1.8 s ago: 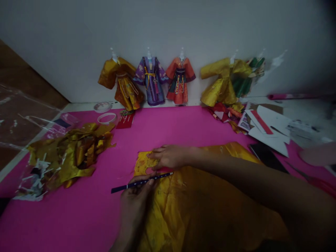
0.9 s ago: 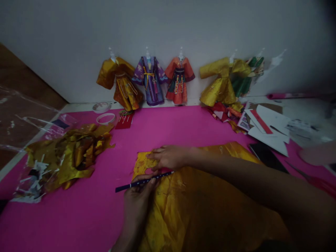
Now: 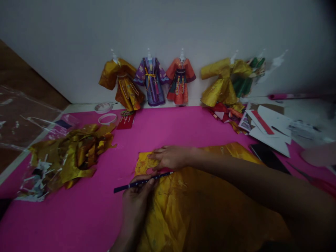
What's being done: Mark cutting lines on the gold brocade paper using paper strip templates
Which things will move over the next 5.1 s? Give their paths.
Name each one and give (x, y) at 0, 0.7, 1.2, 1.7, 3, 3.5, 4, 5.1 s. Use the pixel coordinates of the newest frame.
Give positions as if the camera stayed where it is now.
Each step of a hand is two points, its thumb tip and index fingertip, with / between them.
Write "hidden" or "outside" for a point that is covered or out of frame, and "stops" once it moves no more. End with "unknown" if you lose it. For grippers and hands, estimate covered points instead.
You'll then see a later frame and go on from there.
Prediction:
dark dotted pencil: (143, 181) (138, 183) (134, 184) (130, 185) (116, 189) (112, 190) (111, 190) (102, 202)
left hand: (155, 178)/(151, 177) (151, 179)/(147, 178) (146, 180)/(142, 180) (142, 182)/(138, 180) (128, 184)/(125, 183) (127, 186)/(123, 183) (126, 185)/(122, 182) (114, 197)/(110, 197)

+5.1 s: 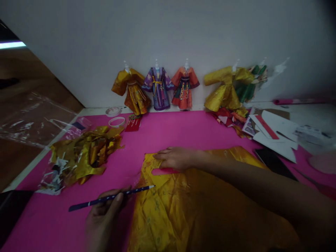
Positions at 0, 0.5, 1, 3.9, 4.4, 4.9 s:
dark dotted pencil: (113, 197) (142, 203) (142, 201) (232, 186) (192, 194) (184, 181)
red and white paper strip template: (165, 171) (162, 172) hidden (202, 160) stops
left hand: (123, 192)/(119, 193) (144, 199)/(140, 197) (145, 197)/(141, 196) (153, 201)/(154, 185) stops
right hand: (165, 168)/(162, 168) (173, 170)/(172, 170) unknown

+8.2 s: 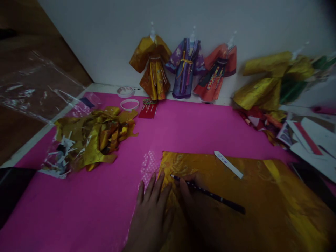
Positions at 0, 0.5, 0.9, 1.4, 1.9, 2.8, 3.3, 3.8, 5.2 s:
dark dotted pencil: (208, 193) (208, 192) (208, 192) (217, 188) (305, 216) (251, 201) stops
right hand: (182, 179)/(184, 187) (182, 179)/(185, 187) (182, 179)/(184, 187) (192, 177)/(194, 183) (261, 186)/(264, 196) (220, 185)/(222, 190) stops

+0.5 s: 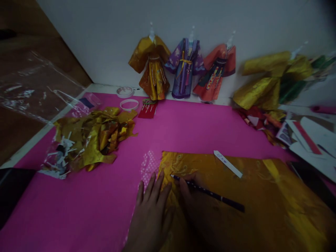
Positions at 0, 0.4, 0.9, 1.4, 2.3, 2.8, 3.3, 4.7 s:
dark dotted pencil: (207, 192) (208, 192) (216, 188) (304, 215) (251, 200) stops
right hand: (181, 179)/(184, 187) (181, 179)/(184, 187) (192, 177)/(193, 183) (259, 185)/(263, 195) (219, 185)/(222, 189) stops

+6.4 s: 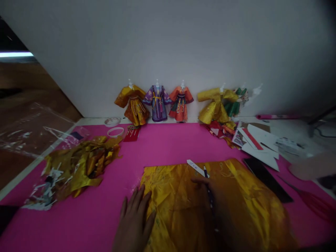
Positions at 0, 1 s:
dark dotted pencil: (211, 198) (206, 175)
right hand: (203, 187)/(197, 183) (209, 173)/(206, 171)

